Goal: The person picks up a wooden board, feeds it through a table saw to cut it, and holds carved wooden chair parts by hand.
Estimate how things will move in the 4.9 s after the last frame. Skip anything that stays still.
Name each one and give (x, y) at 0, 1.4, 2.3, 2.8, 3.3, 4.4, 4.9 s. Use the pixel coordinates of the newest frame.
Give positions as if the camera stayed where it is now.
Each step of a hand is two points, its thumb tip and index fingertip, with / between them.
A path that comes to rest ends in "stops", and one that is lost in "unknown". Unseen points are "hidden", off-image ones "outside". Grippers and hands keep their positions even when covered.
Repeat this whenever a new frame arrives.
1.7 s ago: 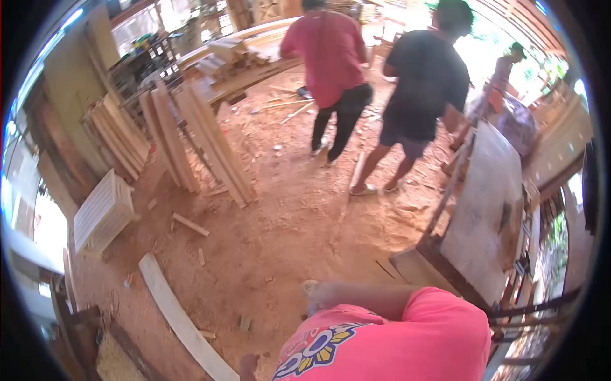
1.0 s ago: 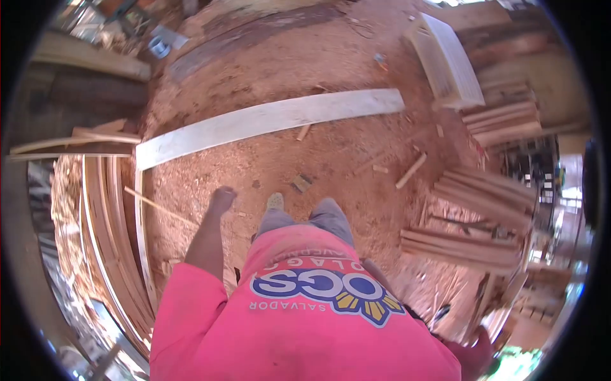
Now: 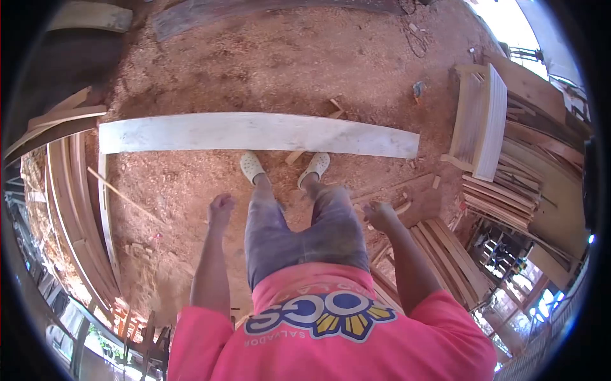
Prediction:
long pale wooden board: (264, 130) (262, 169) (245, 257) (244, 336) (226, 365) outside outside
left hand: (233, 199)/(232, 196) (221, 178)/(230, 171) (258, 264)/(259, 247) (268, 335)/(261, 321) (242, 371)/(232, 360) outside outside
right hand: (362, 205)/(367, 207) (355, 151)/(358, 149) (402, 183)/(406, 174) (359, 225)/(363, 202) (211, 298)/(212, 273) (187, 367)/(189, 356) outside/(203, 377)

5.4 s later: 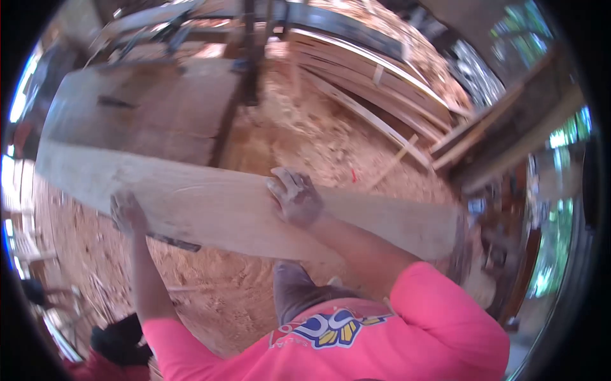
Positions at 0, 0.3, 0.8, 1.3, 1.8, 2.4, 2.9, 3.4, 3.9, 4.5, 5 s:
long pale wooden board: (200, 206) (335, 235) (404, 245) (443, 236) (414, 235) (409, 228) (413, 254) (333, 245) (368, 226) (372, 234) (377, 214)
left hand: (129, 195)/(116, 193) (306, 225)/(283, 209) (442, 223)/(436, 205) (454, 205)/(439, 206) (434, 197)/(433, 187) (422, 193)/(427, 183) (459, 224)/(459, 218) (437, 248)/(426, 241) (470, 240)/(455, 259) (421, 247)/(418, 231) (429, 212)/(433, 191)
right hand: (276, 200)/(270, 182) (433, 261)/(438, 249) (427, 299)/(425, 297) (434, 290)/(433, 285) (431, 284)/(430, 278) (433, 282)/(432, 278) (470, 209)/(468, 199) (441, 222)/(436, 201) (422, 228)/(415, 242) (468, 238)/(451, 217) (474, 211)/(464, 185)

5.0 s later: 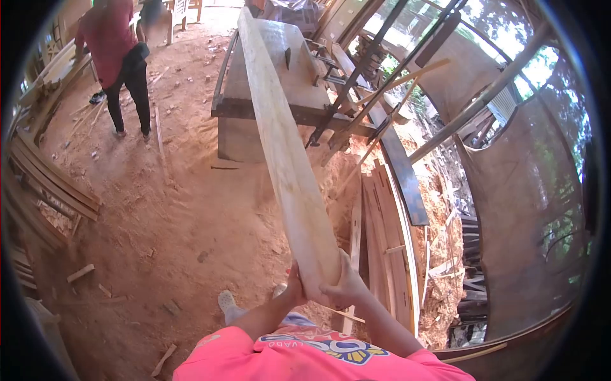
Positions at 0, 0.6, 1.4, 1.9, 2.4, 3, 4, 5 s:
long pale wooden board: (279, 129) (289, 131) (310, 205) (331, 270) (367, 325) outside outside outside
left hand: (293, 261)/(317, 260) (271, 280)/(269, 279) (269, 316)/(277, 304) (306, 376)/(310, 366) outside outside outside outside
right hand: (323, 287)/(341, 252) (314, 275)/(307, 270) (308, 303)/(300, 302) (343, 362)/(331, 359) outside outside outside outside

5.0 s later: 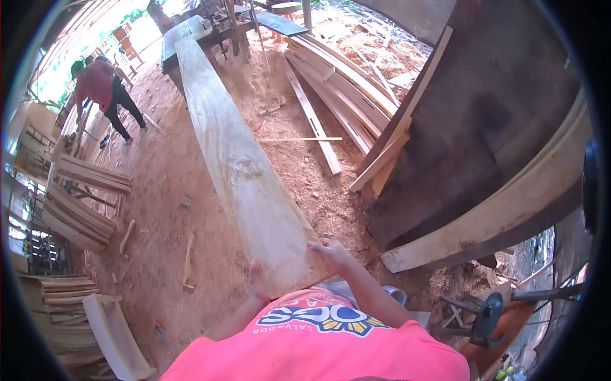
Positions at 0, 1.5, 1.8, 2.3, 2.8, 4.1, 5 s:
long pale wooden board: (221, 129) (223, 108) (218, 91) (232, 92) (230, 85) (231, 90) (226, 71)
left hand: (252, 262)/(285, 257) (241, 217)/(269, 218) (231, 192)/(257, 198) unknown
right hand: (308, 244)/(309, 250) (294, 202)/(294, 211) (280, 181)/(284, 189) (291, 177)/(291, 186) (291, 166)/(295, 180) (290, 164)/(291, 173) (275, 139)/(279, 150)

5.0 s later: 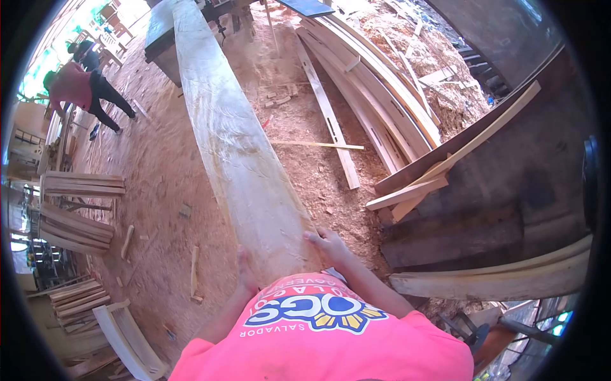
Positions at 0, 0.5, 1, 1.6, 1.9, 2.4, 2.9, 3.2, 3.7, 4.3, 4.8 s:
long pale wooden board: (218, 105) (212, 88) (210, 82) (205, 71) (202, 64) (198, 57) (196, 53) (197, 48) (195, 44) (191, 33) (190, 29)
left hand: (238, 246)/(274, 243) (226, 223)/(266, 222) (219, 209)/(259, 209) (212, 185)/(250, 189) (208, 175)/(244, 179) (201, 157)/(236, 161) (200, 150)/(231, 153) (198, 142)/(225, 146) (195, 130)/(218, 133) (188, 105)/(210, 109) (184, 94)/(207, 99)
right hand: (305, 236)/(307, 238) (291, 211)/(294, 216) (283, 197)/(286, 201) (271, 172)/(275, 182) (265, 155)/(268, 167) (254, 138)/(258, 149) (256, 135)/(261, 144) (247, 119)/(251, 129) (241, 104)/(245, 114) (230, 84)/(233, 93) (227, 74)/(230, 84)

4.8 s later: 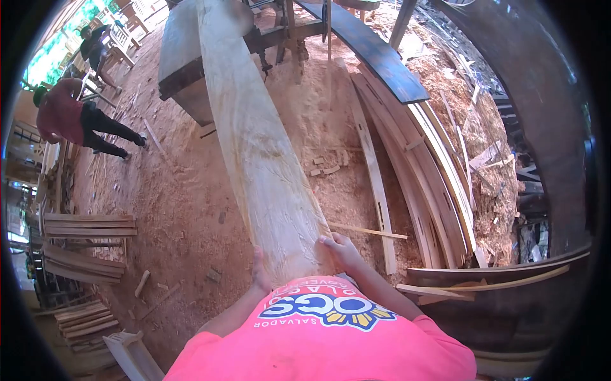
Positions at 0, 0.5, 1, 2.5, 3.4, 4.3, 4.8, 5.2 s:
long pale wooden board: (243, 107) (238, 94) (234, 76) (225, 53) (221, 37) (217, 27) (210, 24) (202, 19)
left hand: (252, 249)/(280, 245) (244, 226)/(277, 227) unknown
right hand: (322, 238)/(319, 241) (312, 216)/(310, 219) (301, 189)/(299, 194) (278, 135)/(283, 146) (265, 107)/(272, 118) (251, 70)/(256, 80) (249, 59)/(251, 67) (246, 52)/(256, 52)

